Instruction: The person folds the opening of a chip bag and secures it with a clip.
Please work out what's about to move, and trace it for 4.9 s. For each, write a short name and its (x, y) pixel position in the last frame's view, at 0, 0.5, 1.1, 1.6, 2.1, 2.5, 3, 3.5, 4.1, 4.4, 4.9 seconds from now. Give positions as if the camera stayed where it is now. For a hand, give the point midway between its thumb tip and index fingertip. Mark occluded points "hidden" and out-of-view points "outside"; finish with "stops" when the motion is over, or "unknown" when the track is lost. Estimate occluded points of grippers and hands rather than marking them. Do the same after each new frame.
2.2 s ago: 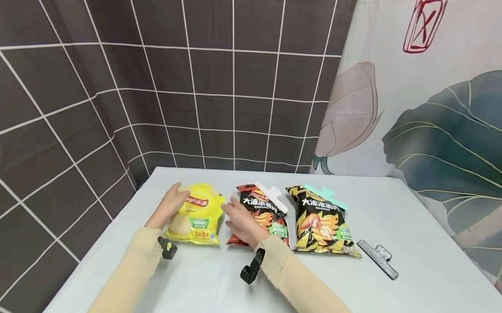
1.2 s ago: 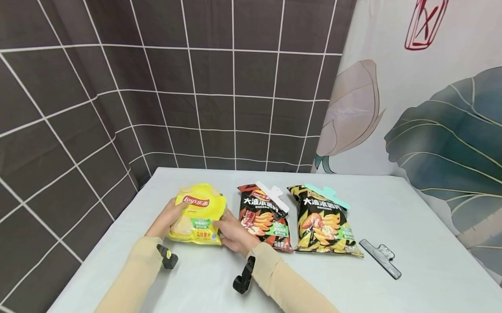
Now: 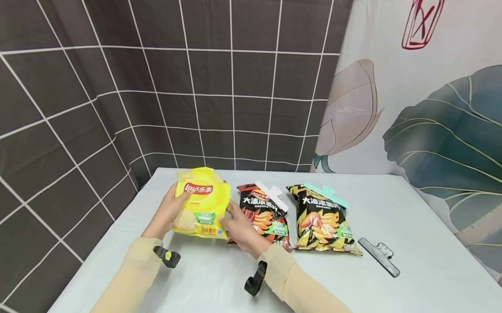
yellow Lay's chip bag: (201, 205) (216, 199) (246, 202) (264, 214) (268, 228) (268, 234) stops
left hand: (186, 186) (200, 182) (228, 185) (244, 198) (254, 212) (256, 221) (257, 222) (243, 204) (246, 186) (253, 186) (265, 193)
right hand: (224, 208) (243, 204) (274, 208) (293, 221) (299, 236) (298, 244) (298, 246) (299, 239) (301, 221) (300, 218) (298, 216)

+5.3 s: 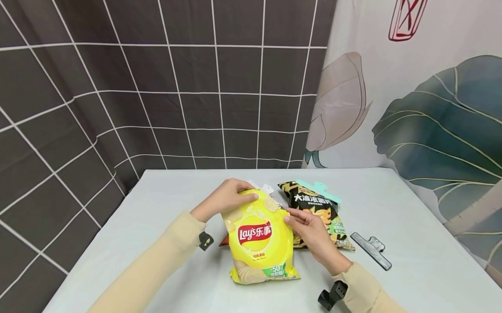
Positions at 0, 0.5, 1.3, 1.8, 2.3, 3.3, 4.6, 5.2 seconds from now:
yellow Lay's chip bag: (259, 237) (259, 239) (259, 241) (259, 242) (258, 243) (259, 245) (261, 248) (262, 249)
left hand: (261, 198) (260, 198) (260, 198) (259, 199) (256, 202) (258, 207) stops
right hand: (288, 215) (287, 216) (287, 218) (286, 220) (286, 222) (283, 224) (285, 226) (317, 224)

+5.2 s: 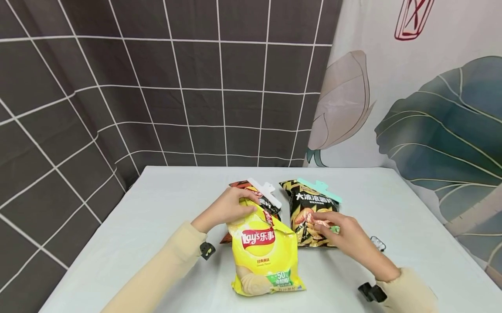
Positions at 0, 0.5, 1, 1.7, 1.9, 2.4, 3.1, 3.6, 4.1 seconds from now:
black bag clip: (376, 246) (376, 246) (373, 249) (372, 249) (372, 250) (374, 250) (360, 238) (328, 226) (307, 215)
right hand: (318, 223) (358, 225) (375, 241) (374, 241) (374, 240) (376, 240) (363, 227) (330, 216) (312, 205)

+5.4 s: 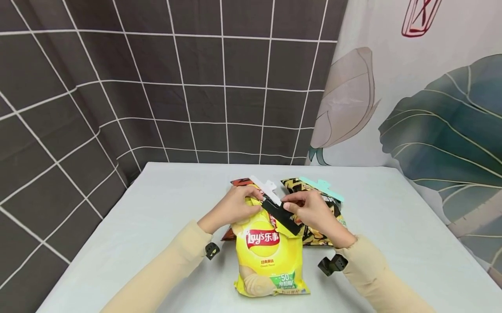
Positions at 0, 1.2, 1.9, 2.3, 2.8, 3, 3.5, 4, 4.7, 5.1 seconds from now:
yellow Lay's chip bag: (268, 249) (270, 250) (269, 252) (269, 253) (270, 253) (271, 254) (271, 255) (271, 256) (257, 249) (240, 236)
black bag clip: (282, 215) (277, 222) (277, 224) (279, 225) (282, 226) (282, 226) (283, 229) (282, 230) (270, 223) (255, 210)
left hand: (266, 207) (264, 207) (266, 207) (260, 199) (243, 201) (245, 207) (250, 213) (251, 216) (244, 215) (229, 202)
right hand: (288, 204) (281, 210) (281, 212) (283, 213) (288, 216) (289, 220) (289, 232) (291, 226) (279, 218) (262, 207)

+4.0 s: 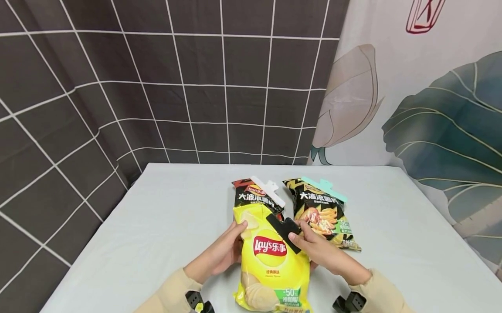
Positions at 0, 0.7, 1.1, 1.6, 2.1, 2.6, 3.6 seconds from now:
yellow Lay's chip bag: (273, 259) (259, 252) (242, 239) (218, 224) (195, 211) (187, 210) hidden
black bag clip: (285, 232) (272, 224) (257, 212) (235, 196) (209, 186) (203, 189) hidden
left hand: (252, 218) (245, 217) (230, 204) (207, 194) (181, 184) (177, 185) unknown
right hand: (293, 228) (281, 220) (264, 209) (245, 206) (222, 210) (215, 209) unknown

